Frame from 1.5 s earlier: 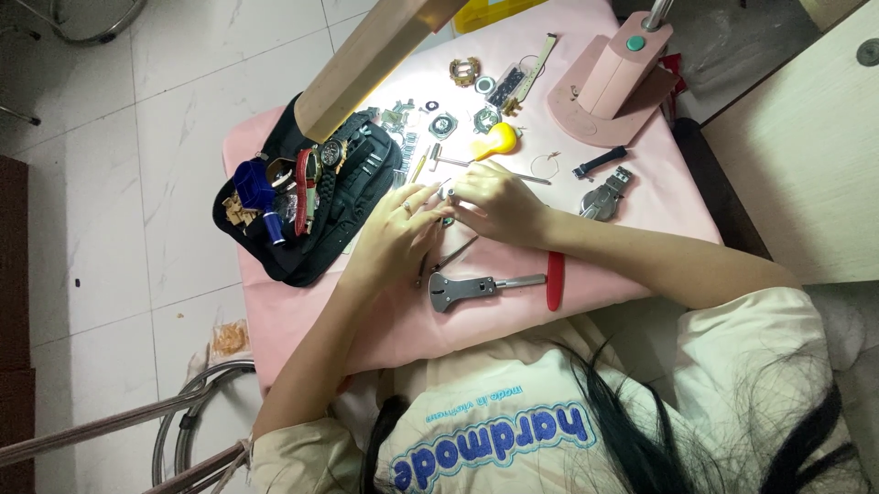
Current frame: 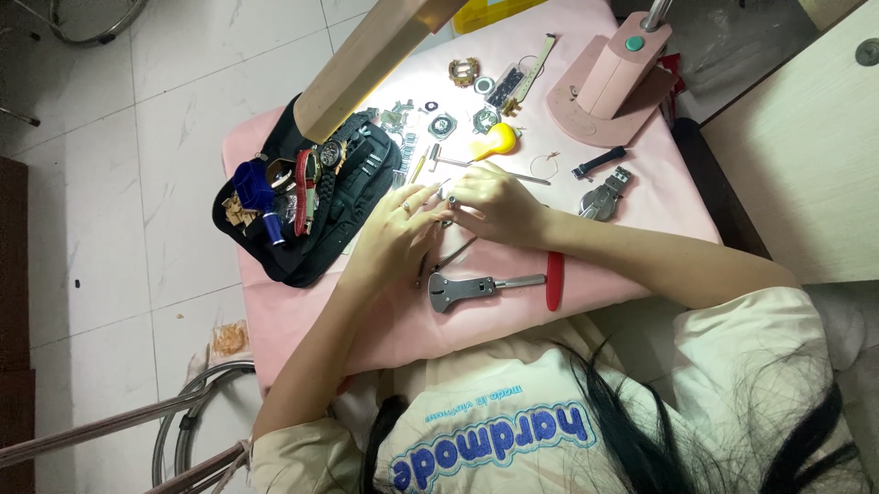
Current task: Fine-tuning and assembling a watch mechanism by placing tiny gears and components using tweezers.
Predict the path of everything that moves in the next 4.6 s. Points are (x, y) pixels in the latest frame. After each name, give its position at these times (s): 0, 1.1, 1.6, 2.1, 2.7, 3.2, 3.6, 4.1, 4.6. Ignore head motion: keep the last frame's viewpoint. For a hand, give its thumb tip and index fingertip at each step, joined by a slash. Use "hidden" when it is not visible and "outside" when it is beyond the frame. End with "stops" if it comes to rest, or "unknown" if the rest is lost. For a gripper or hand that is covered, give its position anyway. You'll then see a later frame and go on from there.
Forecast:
right hand: (443, 210)/(457, 207) (443, 213)/(451, 197) (442, 213)/(456, 211) (447, 211)/(457, 204) (447, 208)/(462, 207) (450, 205)/(463, 205) (446, 206)/(465, 207) (447, 193)/(462, 193) (452, 186)/(455, 183)

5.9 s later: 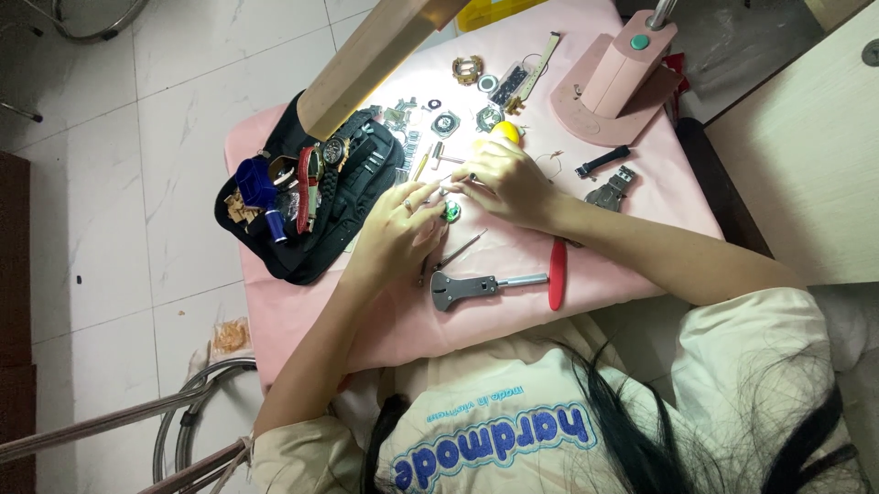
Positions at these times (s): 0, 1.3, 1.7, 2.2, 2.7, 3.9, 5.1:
right hand: (456, 184)/(455, 178) (449, 200)/(457, 199) (450, 196)/(459, 197) (450, 199)/(462, 199) (451, 200)/(463, 200) (455, 200)/(472, 201) (446, 198)/(446, 187)

